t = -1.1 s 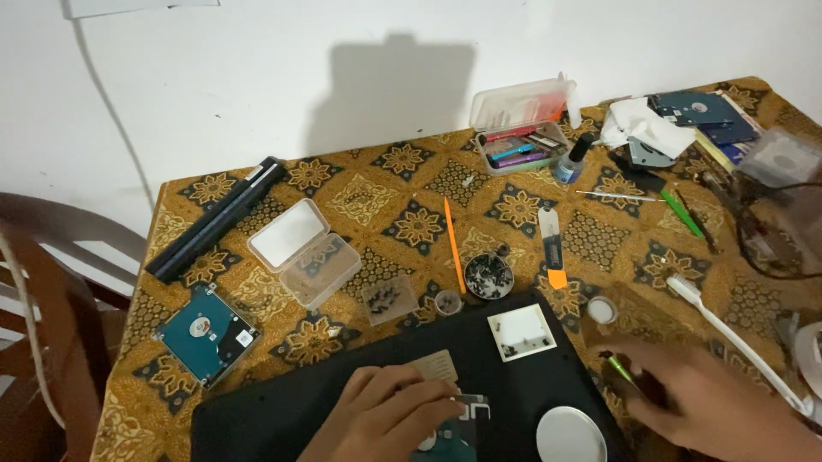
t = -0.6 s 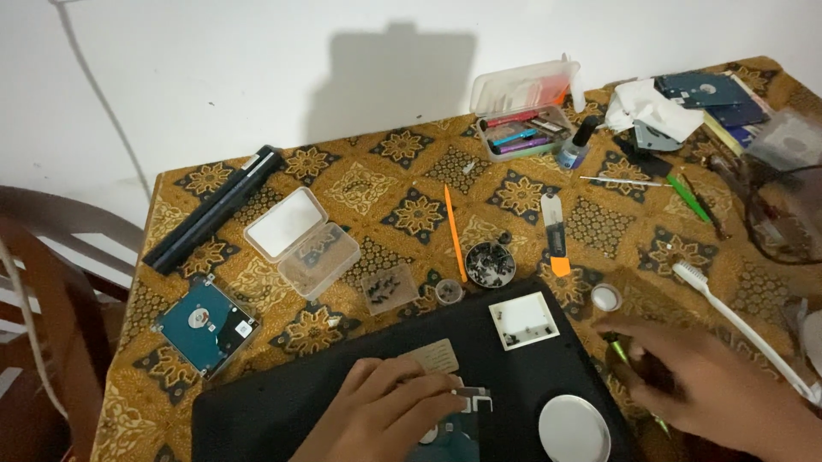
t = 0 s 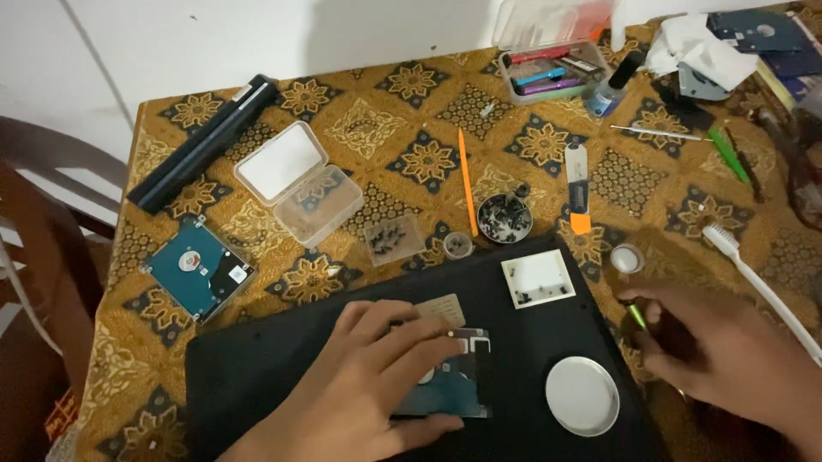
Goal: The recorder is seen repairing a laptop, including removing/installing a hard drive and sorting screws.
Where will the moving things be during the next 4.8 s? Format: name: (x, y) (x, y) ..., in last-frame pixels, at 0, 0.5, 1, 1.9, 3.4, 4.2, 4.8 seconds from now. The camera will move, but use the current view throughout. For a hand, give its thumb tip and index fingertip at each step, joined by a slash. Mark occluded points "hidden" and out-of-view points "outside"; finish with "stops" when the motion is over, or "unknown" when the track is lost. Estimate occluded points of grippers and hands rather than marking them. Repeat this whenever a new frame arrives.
teal hard drive in metal bracket: (437, 376) (436, 364) (434, 368) (451, 358) (461, 363) (458, 365) (458, 372)
green precision screwdriver: (646, 330) (649, 319) (648, 321) (644, 320) (576, 300) (547, 312) (543, 330)
left hand: (457, 429)/(459, 349) (456, 411)/(455, 337) (454, 413)/(454, 338) (474, 413)/(476, 339) (476, 411)/(484, 336) (474, 416)/(480, 347) (474, 425)/(481, 352)
right hand: (643, 362)/(625, 288) (644, 351)/(632, 282) (643, 350)/(632, 282) (636, 353)/(629, 286) (581, 302)/(588, 250) (565, 335)/(555, 275) (550, 352)/(544, 309)

